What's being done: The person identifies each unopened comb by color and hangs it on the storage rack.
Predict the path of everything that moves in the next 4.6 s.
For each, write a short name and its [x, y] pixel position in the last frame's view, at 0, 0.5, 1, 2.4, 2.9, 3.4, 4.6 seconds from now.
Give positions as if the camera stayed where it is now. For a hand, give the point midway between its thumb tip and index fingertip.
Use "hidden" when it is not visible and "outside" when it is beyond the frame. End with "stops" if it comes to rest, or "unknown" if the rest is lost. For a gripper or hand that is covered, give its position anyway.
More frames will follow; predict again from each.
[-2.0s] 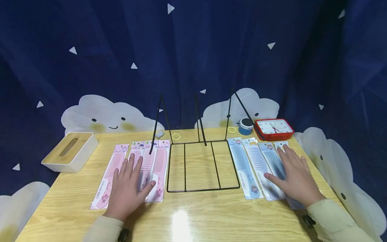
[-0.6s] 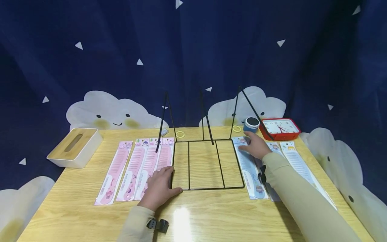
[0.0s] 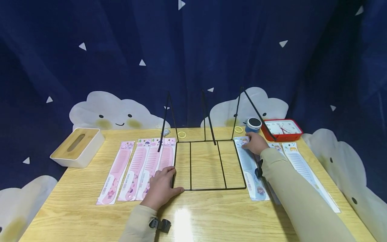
packaged blue fine-tooth comb: [250, 168] [253, 170] [254, 170] [217, 177] [213, 159] [208, 143] [202, 121]
right hand: [246, 141] [254, 139] [257, 133] [220, 144] [216, 130] [213, 117] [209, 94]

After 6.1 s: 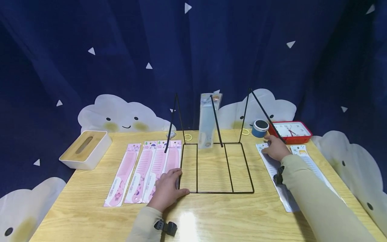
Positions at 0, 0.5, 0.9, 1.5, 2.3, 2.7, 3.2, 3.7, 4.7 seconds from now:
packaged pale blue wide-tooth comb: [275, 173] [276, 176] [279, 176] [251, 183] [223, 187] [222, 182] [217, 168] [214, 147] [209, 133]
right hand: [265, 143] [266, 144] [267, 138] [245, 142] [227, 148] [226, 146] [226, 140] [222, 125] [222, 117]

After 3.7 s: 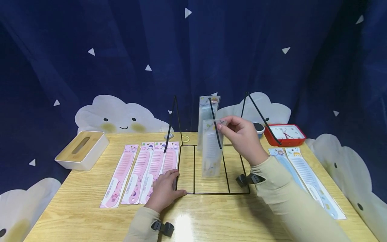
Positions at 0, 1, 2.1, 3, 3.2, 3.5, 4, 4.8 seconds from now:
packaged pale blue wide-tooth comb: [212, 149] [206, 135] stops
packaged blue fine-tooth comb: [293, 175] [293, 175] [287, 176] [290, 184] [289, 185] [283, 187] [247, 189] [223, 189]
right hand: [220, 127] [220, 119] [271, 141] [278, 155] [276, 154] [268, 152] [247, 148] [223, 157]

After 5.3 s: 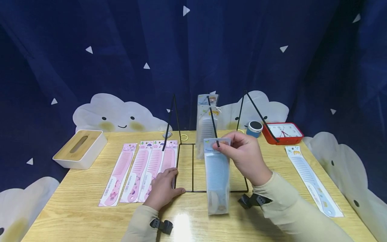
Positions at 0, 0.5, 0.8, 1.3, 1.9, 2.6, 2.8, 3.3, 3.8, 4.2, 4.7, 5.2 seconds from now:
packaged blue fine-tooth comb: [218, 177] [213, 157] [212, 149] [209, 144] stops
packaged pale blue wide-tooth comb: [311, 179] [311, 179] [311, 179] [311, 179] [311, 179] [311, 179] [311, 179] [301, 175] [297, 186] [286, 189] [254, 196] [229, 199]
right hand: [220, 147] [215, 135] [215, 126] [218, 129] [246, 135] [283, 144] [292, 145] [295, 154] [284, 152] [271, 150] [250, 156] [232, 160]

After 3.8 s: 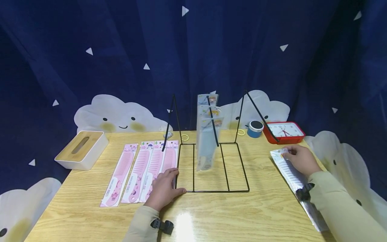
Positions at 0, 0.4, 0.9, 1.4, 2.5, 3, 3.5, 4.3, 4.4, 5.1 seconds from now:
packaged pale blue wide-tooth comb: [298, 186] [287, 189] [254, 196] [228, 199] [215, 171] [211, 161] stops
left hand: [184, 180] [184, 180] [184, 180] [184, 180] [184, 180] [184, 180] [184, 180] [184, 179] [184, 180] [174, 169]
right hand: [285, 152] [272, 150] [250, 155] [231, 160] [221, 139] [222, 138] [228, 148] [237, 175] [238, 176] [241, 177]

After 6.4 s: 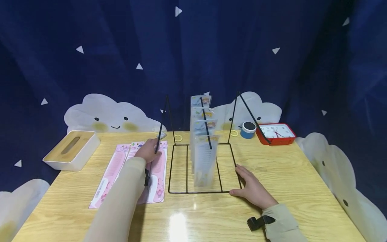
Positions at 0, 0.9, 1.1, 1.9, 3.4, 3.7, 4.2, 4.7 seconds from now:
packaged pink comb: [158, 171] [160, 183] [160, 189] [157, 197] [165, 156] [167, 146] [167, 134] [172, 125]
left hand: [162, 146] [166, 156] [165, 158] [159, 158] [162, 126] [163, 116] [165, 105] [163, 108]

